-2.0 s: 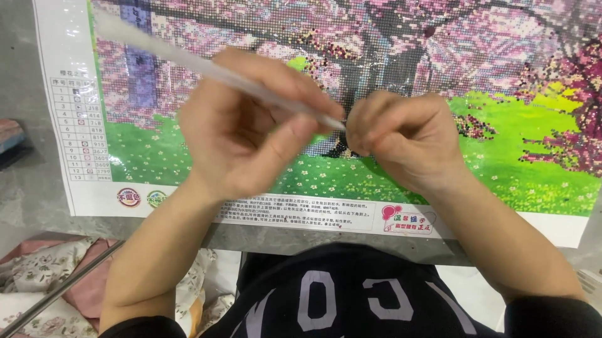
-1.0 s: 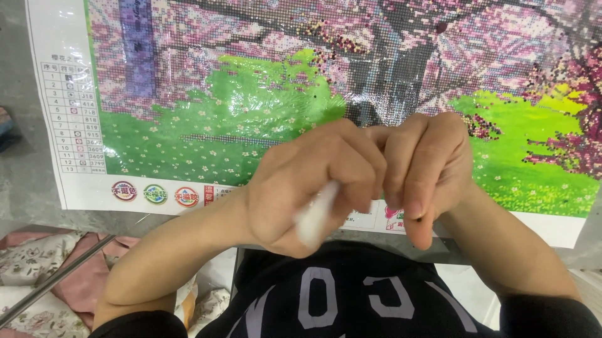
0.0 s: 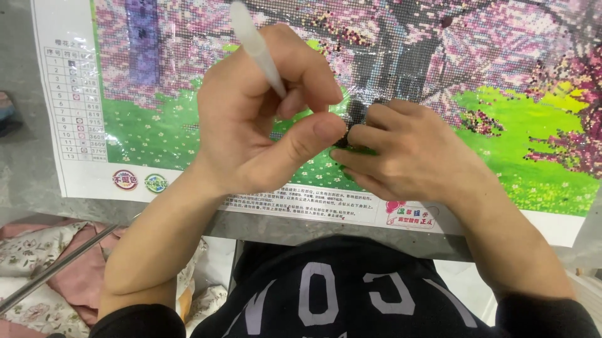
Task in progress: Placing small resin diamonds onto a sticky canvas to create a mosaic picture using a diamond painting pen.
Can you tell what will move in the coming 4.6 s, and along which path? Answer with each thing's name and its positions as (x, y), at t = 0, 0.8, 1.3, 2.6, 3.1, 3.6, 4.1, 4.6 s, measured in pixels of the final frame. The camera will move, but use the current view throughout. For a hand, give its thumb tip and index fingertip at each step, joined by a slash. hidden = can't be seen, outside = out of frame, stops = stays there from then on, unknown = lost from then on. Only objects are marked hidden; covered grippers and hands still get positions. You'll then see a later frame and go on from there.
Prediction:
translucent white diamond painting pen: (264, 62) (296, 65) (359, 154) (358, 269) (363, 266) (370, 259) (365, 254) (361, 256)
left hand: (335, 119)/(333, 95) (357, 121)/(348, 108) (390, 152)/(388, 153) (389, 215)/(417, 216) (398, 214)/(414, 201) (396, 196)/(406, 177) (408, 183)/(407, 178) (406, 187)/(398, 183)
right hand: (340, 162)/(343, 155) (342, 170)/(349, 169) (402, 168)/(382, 150) (410, 222)/(403, 216) (414, 212)/(408, 192) (409, 181)/(413, 167) (414, 184)/(414, 168) (402, 197)/(405, 181)

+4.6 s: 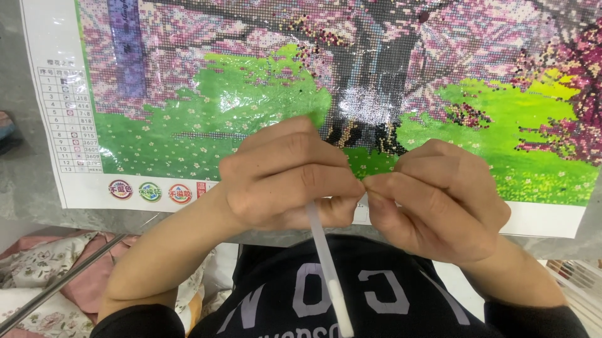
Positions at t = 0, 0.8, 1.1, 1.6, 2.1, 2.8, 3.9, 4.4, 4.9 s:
translucent white diamond painting pen: (325, 253) (266, 119) (242, 84) (166, 63) (186, 61) (167, 107) (210, 164) (231, 188) (216, 127)
left hand: (365, 183)/(361, 180) (330, 111)/(325, 121) (317, 100)/(314, 93) (214, 66)/(277, 68) (212, 64)/(280, 70) (216, 117)/(278, 98) (297, 173)/(309, 139) (319, 174)/(322, 141) (306, 130)/(316, 112)
right hand: (374, 193)/(376, 178) (347, 198)/(346, 191) (345, 199)/(345, 191) (310, 137)/(304, 88) (302, 130)/(299, 83) (332, 120)/(334, 106) (330, 127)/(328, 118) (327, 120)/(328, 112) (327, 129)/(327, 106)

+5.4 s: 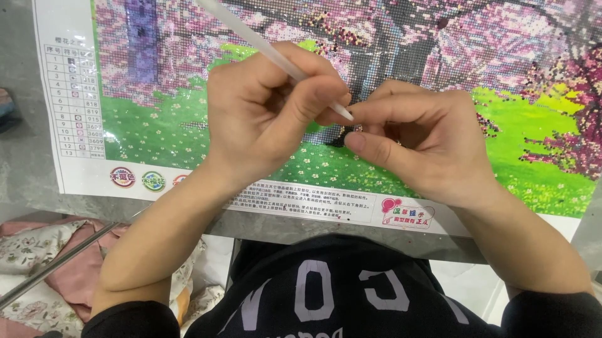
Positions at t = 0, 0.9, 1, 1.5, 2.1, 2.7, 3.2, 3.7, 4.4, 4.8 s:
translucent white diamond painting pen: (273, 54) (267, 52) (277, 52) (309, 68) (332, 58) (352, 92) (341, 70) stops
left hand: (336, 81)/(338, 92) (340, 86)/(343, 89) (339, 87)/(341, 91) (339, 81)/(336, 85) (377, 101)/(353, 86) (376, 125)/(359, 112) (372, 106)/(354, 99) (368, 95)/(347, 89) (367, 86)/(340, 85) (365, 83)/(339, 87)
right hand: (352, 140)/(347, 113) (349, 138)/(346, 112) (346, 139)/(344, 118) (354, 147)/(350, 114) (428, 103)/(425, 92) (407, 119)/(392, 111) (389, 129)/(367, 123) (379, 135)/(358, 123) (380, 141)/(351, 122) (363, 229)/(359, 215)

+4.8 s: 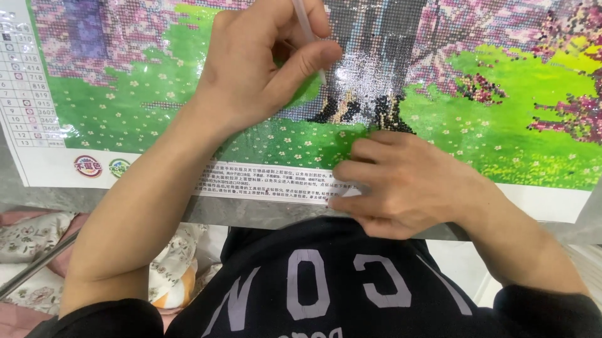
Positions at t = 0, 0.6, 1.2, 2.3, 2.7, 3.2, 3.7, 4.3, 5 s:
translucent white diamond painting pen: (307, 28) (309, 31) (307, 28) (205, 7) (220, 12) (224, 6) (230, 3) (230, 3) (241, 9)
left hand: (340, 45)/(309, 52) (341, 46)/(315, 49) (339, 41)/(325, 37) (303, 41)/(269, 17) (311, 54)/(287, 28) (313, 48)/(289, 23) (317, 45)/(294, 21) (320, 48)/(298, 23) (325, 60)/(303, 31)
right hand: (348, 214)/(344, 199) (353, 213)/(356, 193) (340, 189)/(355, 176) (371, 77)/(374, 38) (354, 85)/(370, 50) (353, 99)/(374, 70) (352, 109)/(374, 79) (370, 88)/(382, 67) (367, 94)/(377, 95)

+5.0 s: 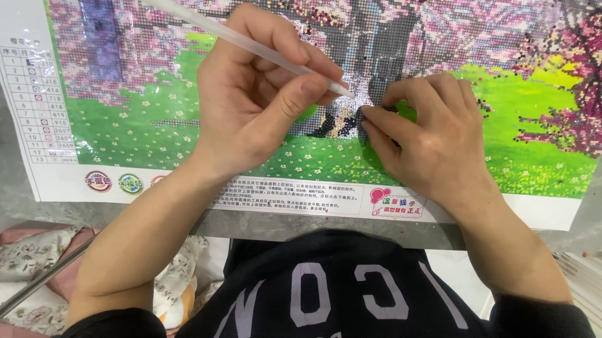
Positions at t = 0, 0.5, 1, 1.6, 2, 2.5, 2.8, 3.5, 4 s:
translucent white diamond painting pen: (246, 42) (256, 45) (247, 55) (287, 149) (309, 197) (299, 212) (297, 216) (290, 214) (352, 256)
left hand: (320, 83)/(300, 59) (321, 76)/(302, 60) (323, 85)/(303, 69) (365, 178)/(352, 158) (370, 226)/(366, 210) (370, 246)/(366, 225) (367, 252)/(368, 229) (375, 254)/(355, 226) (367, 218)/(398, 207)
right hand: (361, 111)/(370, 112) (352, 183)/(347, 155) (364, 164)/(368, 142) (392, 193)/(397, 179) (423, 231)/(420, 210) (412, 239)/(412, 224) (410, 240)/(415, 229) (408, 235)/(411, 228) (399, 218)/(406, 214)

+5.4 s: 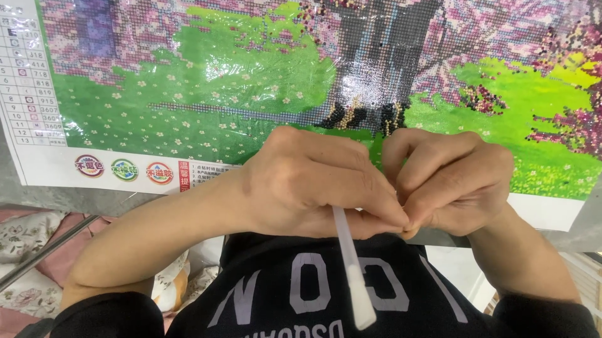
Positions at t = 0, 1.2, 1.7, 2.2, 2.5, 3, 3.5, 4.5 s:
translucent white diamond painting pen: (348, 249) (348, 244) (342, 260) (344, 262) (340, 262) (239, 143) (271, 159) (295, 147)
left hand: (400, 230)/(403, 223) (393, 231)/(390, 227) (395, 247)/(402, 241) (401, 219)/(401, 229) (399, 219)/(404, 218) (355, 134)/(366, 128) (365, 155)/(372, 147) (369, 146)/(376, 147)
right hand: (408, 226)/(402, 226) (394, 233)/(386, 232) (403, 236)/(399, 238) (402, 220)/(396, 230) (400, 215)/(400, 219) (351, 157)/(358, 158) (328, 165)/(350, 163) (325, 191)/(349, 165)

